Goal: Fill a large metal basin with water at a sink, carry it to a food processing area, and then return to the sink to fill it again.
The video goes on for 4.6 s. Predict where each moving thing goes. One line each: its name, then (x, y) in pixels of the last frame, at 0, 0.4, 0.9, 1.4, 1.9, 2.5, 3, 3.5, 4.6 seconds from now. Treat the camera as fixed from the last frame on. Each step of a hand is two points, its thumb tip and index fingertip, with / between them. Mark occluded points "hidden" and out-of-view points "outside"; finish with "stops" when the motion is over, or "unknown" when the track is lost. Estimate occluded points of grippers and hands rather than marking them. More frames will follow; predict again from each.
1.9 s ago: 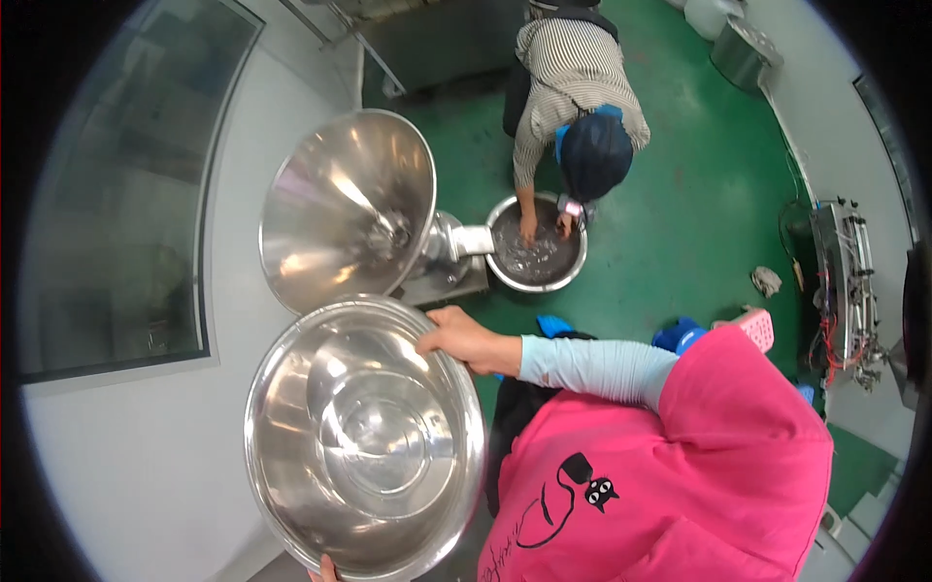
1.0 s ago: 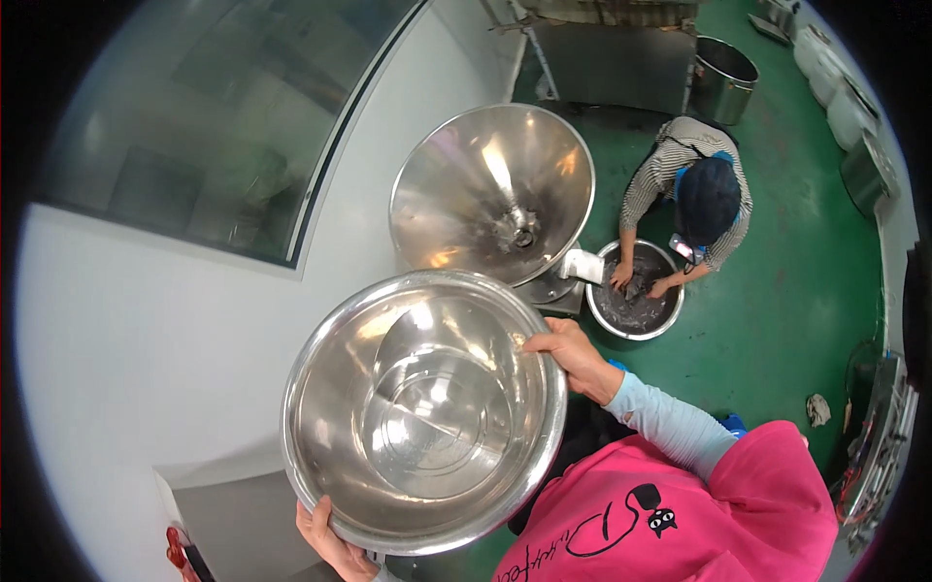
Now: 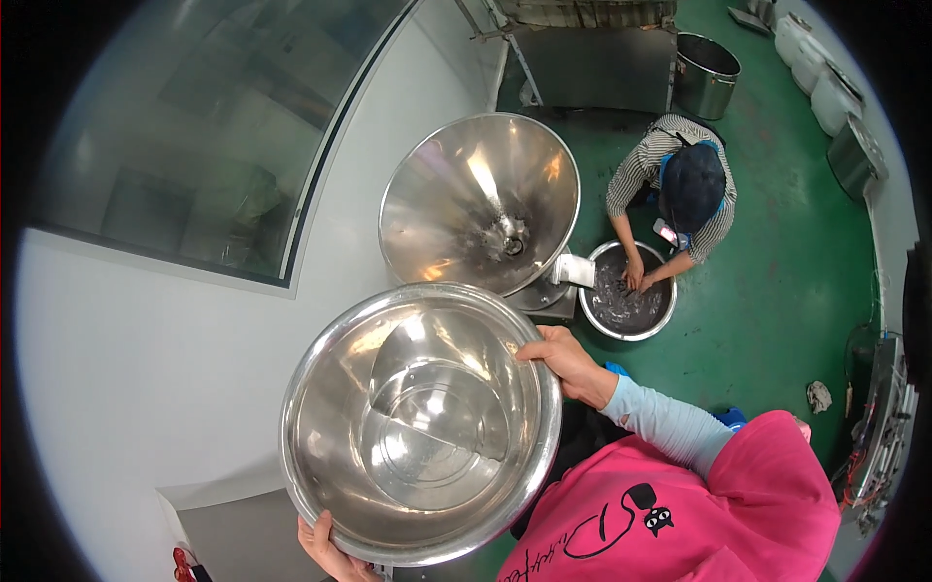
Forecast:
large stainless steel basin: (421, 423) (415, 425) (408, 429) (400, 429) (401, 425) (407, 428) (413, 425) stops
left hand: (328, 517)/(323, 496) (315, 513)/(307, 494) (284, 510)/(288, 491) (250, 522)/(252, 481) (291, 542)/(244, 493) (295, 535)/(264, 505) (318, 532)/(289, 506) (315, 533)/(285, 508) (331, 564)/(283, 516)

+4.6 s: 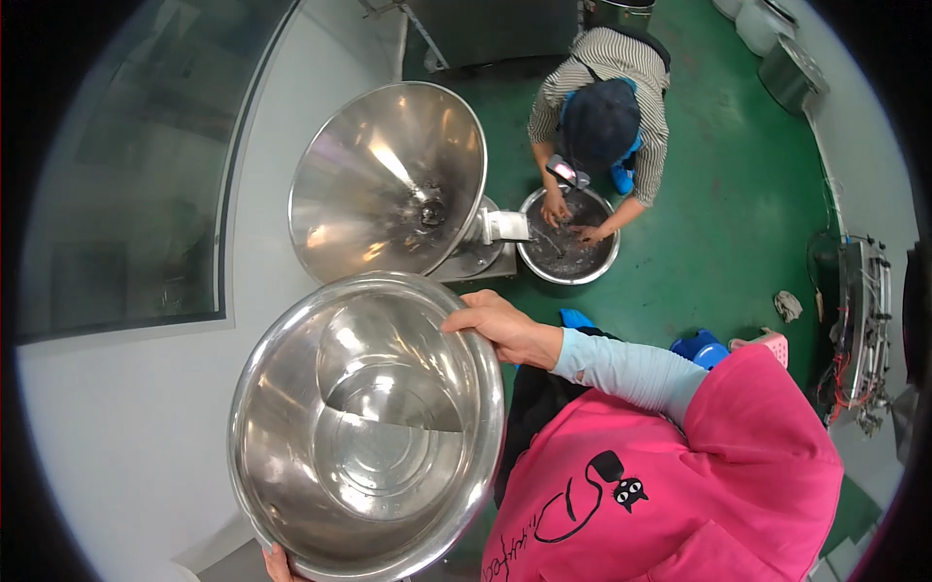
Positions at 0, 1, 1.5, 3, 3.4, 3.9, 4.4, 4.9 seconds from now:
large stainless steel basin: (367, 429) (372, 424) (373, 422) (369, 392) (366, 392) (372, 394) (374, 413) (375, 421)
left hand: outside/(275, 545) (299, 535)/(296, 519) (303, 531)/(300, 513) (314, 523)/(298, 503) (312, 520)/(301, 505) (315, 526)/(303, 510) (312, 538)/(297, 522) (313, 549)/(294, 528)

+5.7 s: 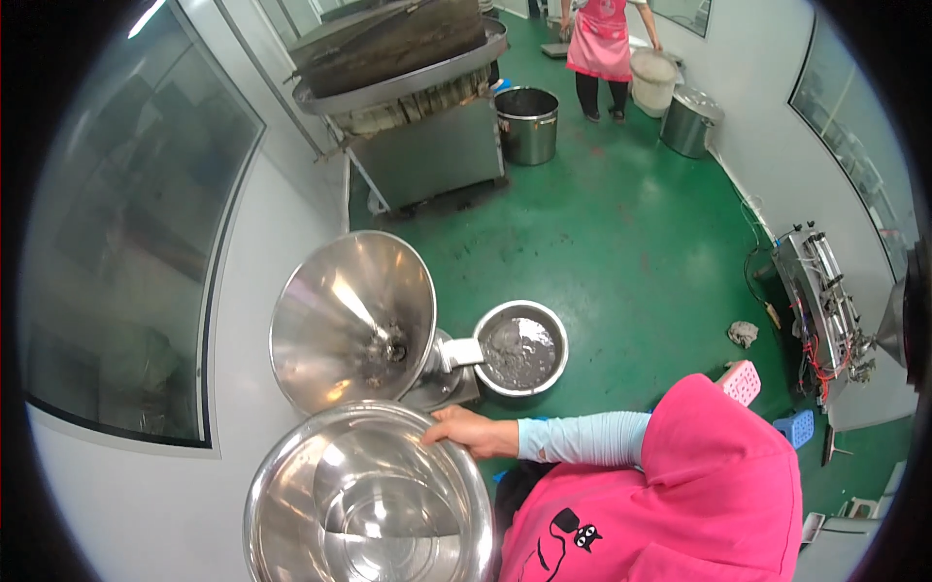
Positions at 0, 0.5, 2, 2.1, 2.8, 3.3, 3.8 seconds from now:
large stainless steel basin: (370, 512) (374, 520) (369, 529) (364, 532) (361, 524) (337, 518) (271, 464)
left hand: outside outside outside outside outside outside (117, 462)/(127, 455)
right hand: (424, 441)/(415, 435) (428, 438)/(425, 431) (440, 432)/(436, 428) (434, 426)/(428, 422) (437, 436)/(434, 432) (417, 407)/(413, 405) (381, 391)/(373, 399)

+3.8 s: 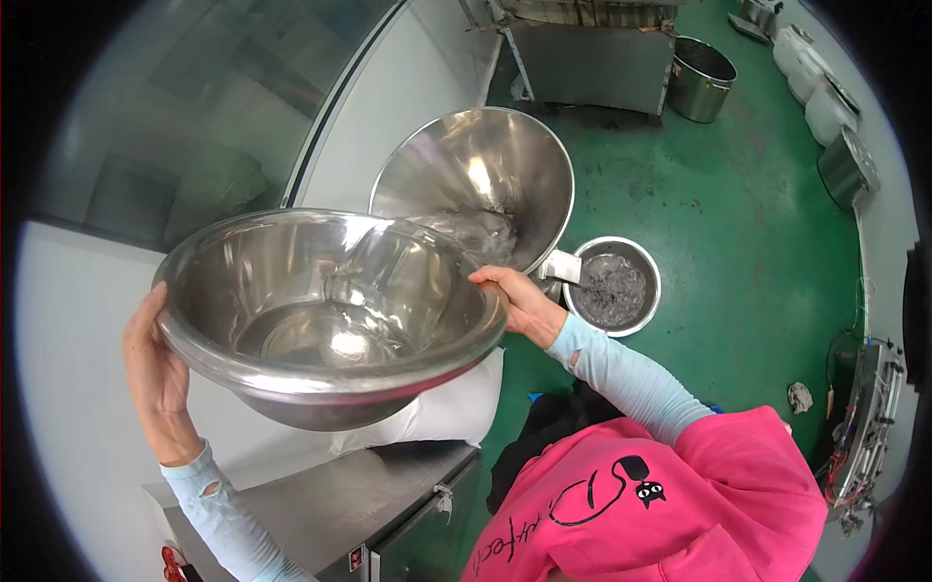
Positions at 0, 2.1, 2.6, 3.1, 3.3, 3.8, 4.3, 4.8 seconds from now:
large stainless steel basin: (331, 317) (728, 377) (771, 438) (740, 471) (706, 499) (687, 513) stops
left hand: (155, 290)/(170, 282) (664, 441)/(668, 408) (748, 443)/(751, 419) (708, 471)/(712, 452) (669, 497)/(680, 477) (640, 514)/(652, 498) (645, 519)/(658, 501) (639, 515)/(651, 500)
right hand: (473, 274)/(461, 279) (802, 434)/(812, 412) (806, 492)/(801, 483) (752, 541)/(772, 529) (720, 569)/(741, 558) (710, 573)/(731, 563) (719, 566)/(739, 555) (716, 572)/(737, 562)

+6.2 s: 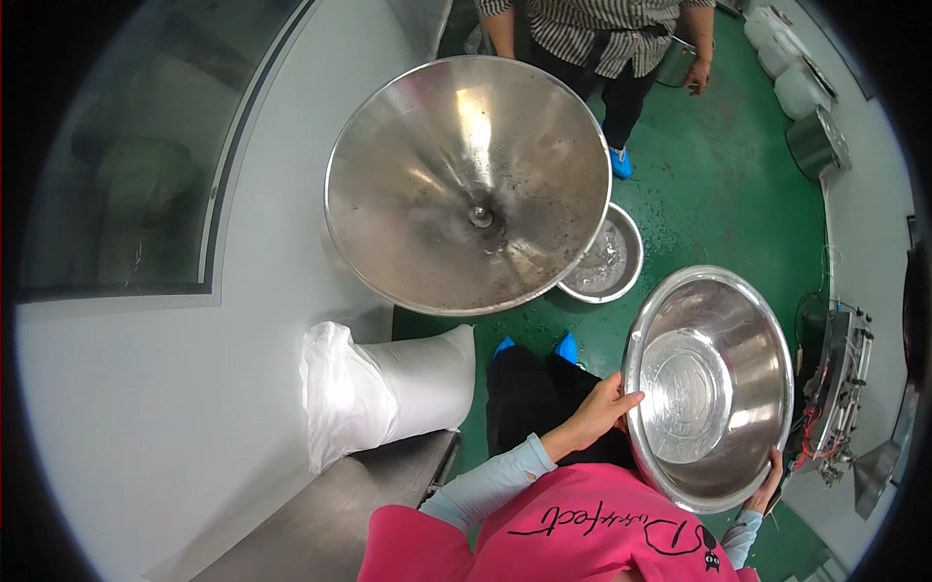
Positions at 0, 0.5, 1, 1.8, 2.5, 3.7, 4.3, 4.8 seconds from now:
large stainless steel basin: (706, 390) (691, 394) (680, 409) (677, 407) (680, 415) (699, 438) (736, 441) (771, 414)
left hand: (640, 393)/(641, 383) (616, 381)/(618, 375) (600, 383)/(601, 381) (595, 378)/(593, 381) (593, 402)/(602, 396) (567, 391)/(569, 388) (539, 406)/(530, 395) (697, 336)/(690, 331)
right hand: (770, 456)/(769, 445) (753, 478)/(752, 467) (742, 491)/(740, 481) (738, 489)/(736, 483) (736, 500)/(741, 486) (734, 492)/(737, 488) (753, 480)/(758, 475) (793, 455)/(797, 450)

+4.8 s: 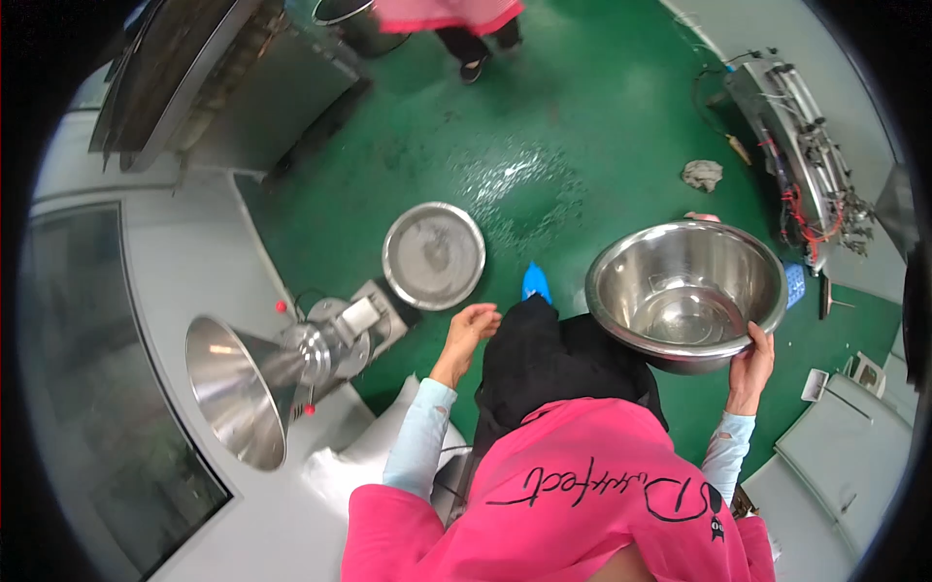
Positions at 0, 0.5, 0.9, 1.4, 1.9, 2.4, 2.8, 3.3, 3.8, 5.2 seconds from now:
large stainless steel basin: (686, 295) (706, 214) (691, 193) (682, 150) (659, 50) outside outside outside outside outside
left hand: (493, 313)/(493, 305) (503, 253)/(487, 251) (550, 300)/(549, 292) (620, 202)/(628, 201) (605, 103)/(617, 109) (573, 40)/(575, 42) (573, 1)/(572, 4) outside outside outside
right hand: (752, 326)/(759, 312) (778, 226)/(778, 215) (748, 176)/(744, 162) (744, 132)/(739, 119) (734, 59)/(727, 46) outside outside outside outside outside

